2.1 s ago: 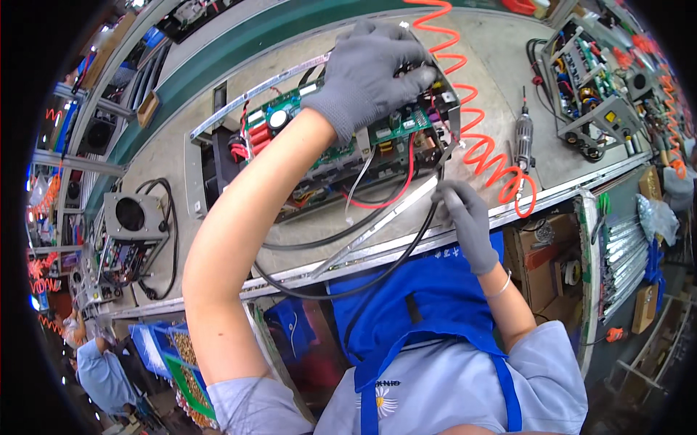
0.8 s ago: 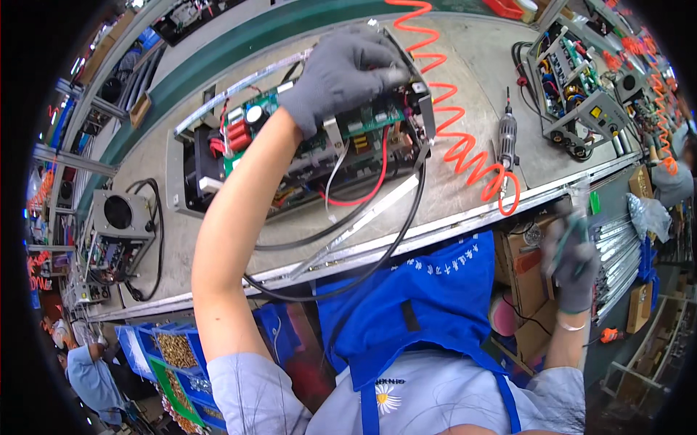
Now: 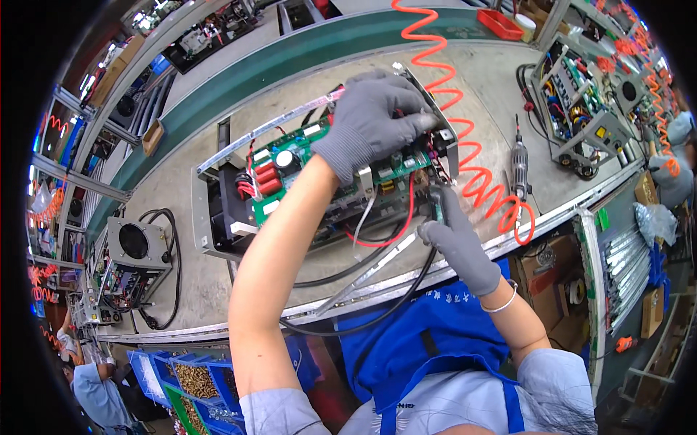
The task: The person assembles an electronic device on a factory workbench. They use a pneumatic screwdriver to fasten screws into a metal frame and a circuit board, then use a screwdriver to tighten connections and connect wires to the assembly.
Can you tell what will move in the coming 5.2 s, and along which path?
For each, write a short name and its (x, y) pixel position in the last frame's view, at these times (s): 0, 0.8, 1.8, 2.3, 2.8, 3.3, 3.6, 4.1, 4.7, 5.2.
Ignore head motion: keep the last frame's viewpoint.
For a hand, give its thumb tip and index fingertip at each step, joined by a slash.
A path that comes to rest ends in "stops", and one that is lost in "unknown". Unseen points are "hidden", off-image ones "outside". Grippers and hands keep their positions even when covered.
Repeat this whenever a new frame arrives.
green-handled pliers: (436, 196) (427, 188) (446, 190) (444, 188) (441, 182) (440, 178) (440, 198) (443, 199) (451, 213) (443, 197)
left hand: (425, 122)/(420, 112) (431, 132)/(426, 123) (432, 132)/(426, 121) (431, 133)/(425, 123) (430, 132)/(424, 124) (429, 136)/(425, 124) (432, 134)/(425, 117) (417, 124)/(408, 112) stops
right hand: (423, 225)/(430, 187) (417, 223)/(429, 185) (478, 206)/(439, 178) (481, 206)/(436, 180) (477, 200)/(431, 172) (473, 198)/(434, 178) (451, 220)/(423, 213) (434, 221)/(421, 211) (456, 238)/(411, 217) (454, 217)/(419, 208)

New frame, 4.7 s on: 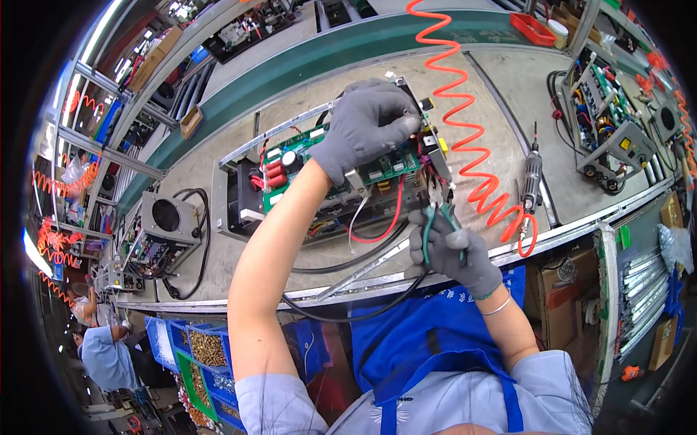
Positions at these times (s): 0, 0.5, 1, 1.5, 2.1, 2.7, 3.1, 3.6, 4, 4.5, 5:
green-handled pliers: (439, 215) (432, 201) (434, 202) (430, 202) (592, 250) (623, 249) (630, 262) stops
open metal chassis with green circuit board: (332, 169) (329, 167) (332, 165) (336, 166) (362, 184) (328, 179) (328, 176) (325, 178) (324, 173) (323, 175) (325, 180)
left hand: (411, 127)/(406, 119) (414, 126)/(409, 118) (415, 129)/(411, 121) (416, 130)/(412, 123) (409, 128)/(408, 116) (395, 130)/(403, 106) (408, 134)/(411, 113) (407, 130)/(404, 120) (382, 95)/(362, 83) (314, 85)/(301, 80) (412, 128)/(407, 114)
right hand: (452, 241)/(413, 217) (451, 221)/(418, 209) (446, 235)/(419, 216) (429, 239)/(412, 216) (575, 276)/(576, 256) (616, 240)/(632, 229) (453, 207)/(464, 177) (451, 114)/(456, 114) (345, 83)/(345, 77) (428, 134)/(420, 126) (416, 105)/(411, 95)

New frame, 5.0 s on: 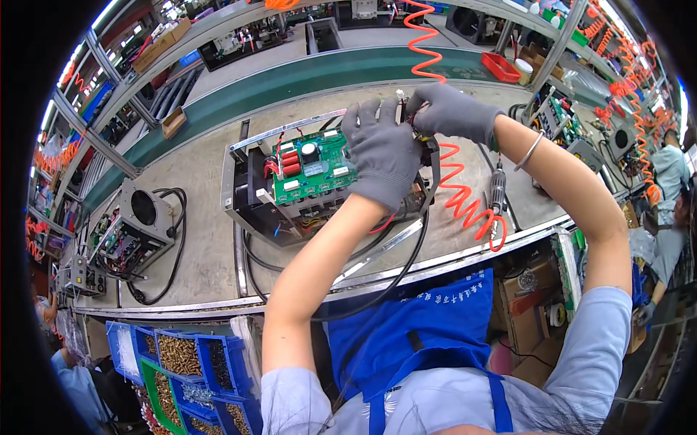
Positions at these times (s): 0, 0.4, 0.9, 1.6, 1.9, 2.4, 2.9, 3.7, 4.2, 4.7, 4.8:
open metal chassis with green circuit board: (330, 177) (331, 175) (331, 177) (333, 175) (326, 170) (328, 173) (317, 172) (311, 177) (313, 177) (314, 174) (326, 164)
white wire with connector: (354, 210) (354, 210) (354, 210) (354, 210) (354, 210) (354, 210) (354, 210) (354, 210) (393, 164) (393, 141) (393, 136)
left hand: (412, 138)/(408, 127) (416, 139)/(415, 130) (412, 136)/(414, 127) (323, 141)/(299, 96) (244, 200)/(243, 196) (261, 233)/(243, 222) (342, 287)/(321, 271) (344, 253)/(321, 238) (406, 184)/(397, 167) (396, 128)/(386, 129) (391, 123)/(381, 122)
right hand: (416, 121)/(410, 114) (428, 128)/(418, 120) (423, 142)/(424, 132) (421, 181)/(437, 152) (417, 157)/(414, 143) (417, 155)/(415, 149) (408, 166)/(403, 151) (406, 170)/(405, 153) (402, 167)/(402, 152) (407, 168)/(407, 149) (418, 160)/(424, 135)

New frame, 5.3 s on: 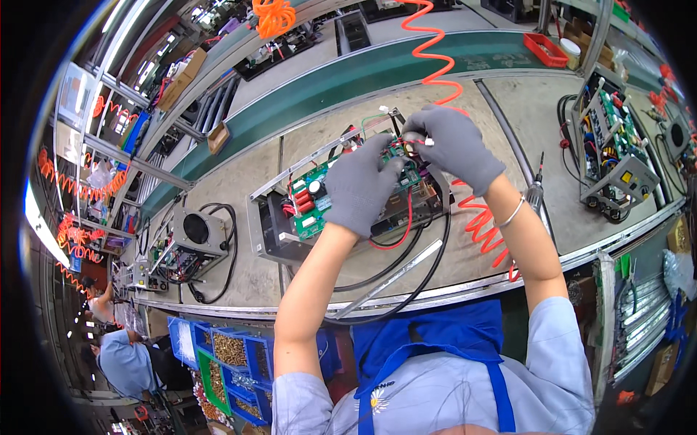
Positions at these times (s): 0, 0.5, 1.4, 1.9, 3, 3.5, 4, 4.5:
long silver metal rail: (392, 279) (392, 279) (392, 279) (400, 273) (379, 197) (352, 203) (340, 204) (347, 197)
white wire with connector: (396, 147) (402, 143) (412, 144) (420, 140) (405, 146) stops
left hand: (400, 163)/(387, 145) (395, 147)/(388, 146) (361, 98)/(365, 104) (365, 290)/(362, 276) (322, 298)/(312, 296) (306, 286)/(292, 282) (328, 222)/(323, 203) (330, 217)/(323, 201)
right hand: (412, 141)/(411, 129) (414, 142)/(416, 136) (421, 145)/(425, 141) (440, 150)/(440, 134) (394, 192)/(392, 178) (358, 190)/(353, 178) (377, 185)/(363, 168) (425, 144)/(420, 129)

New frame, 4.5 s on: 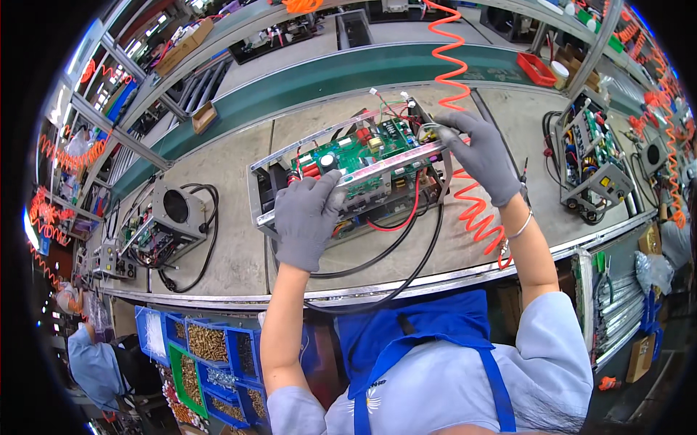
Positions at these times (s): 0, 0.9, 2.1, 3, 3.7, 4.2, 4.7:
long silver metal rail: (357, 176) (348, 180) (339, 180) stops
left hand: (344, 192)/(335, 176) (346, 193)/(338, 172) (210, 367)/(200, 361) (192, 352)/(189, 348) (275, 291)/(286, 285) (317, 261)/(330, 252) (291, 242)/(308, 233)
right hand: (443, 132)/(440, 118) (440, 205)/(440, 179) (388, 259)/(377, 248) (390, 258)/(380, 248) (329, 290)/(312, 278) (331, 268)/(327, 259) (309, 228)/(302, 218)

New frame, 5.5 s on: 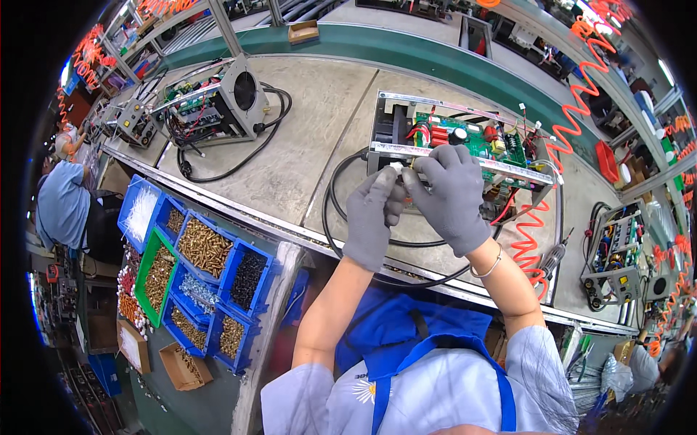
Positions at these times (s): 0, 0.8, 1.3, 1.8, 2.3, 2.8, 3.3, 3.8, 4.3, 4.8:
small brass screw: (411, 165) (418, 163) (433, 152) (423, 157) (414, 163) hidden hidden hidden hidden hidden
small brass screw: hidden hidden hidden hidden hidden hidden hidden hidden (501, 189) (492, 177)
left hand: (388, 170)/(399, 175) (395, 155)/(403, 172) (415, 144)/(411, 129) (432, 157)/(412, 152) (434, 153)/(413, 151) (434, 152)/(422, 149) (394, 108)/(388, 83) (465, 212)/(465, 194) (491, 169)/(491, 145) (488, 167)/(492, 154)
right hand: (413, 174)/(424, 172) (419, 174)/(429, 171) (435, 157)/(442, 149) (442, 134)/(453, 127) (416, 175)/(424, 168) (414, 165)/(433, 156) (425, 171)/(441, 144) (464, 236)/(473, 230) (502, 199)/(504, 191) (492, 186)/(492, 183)

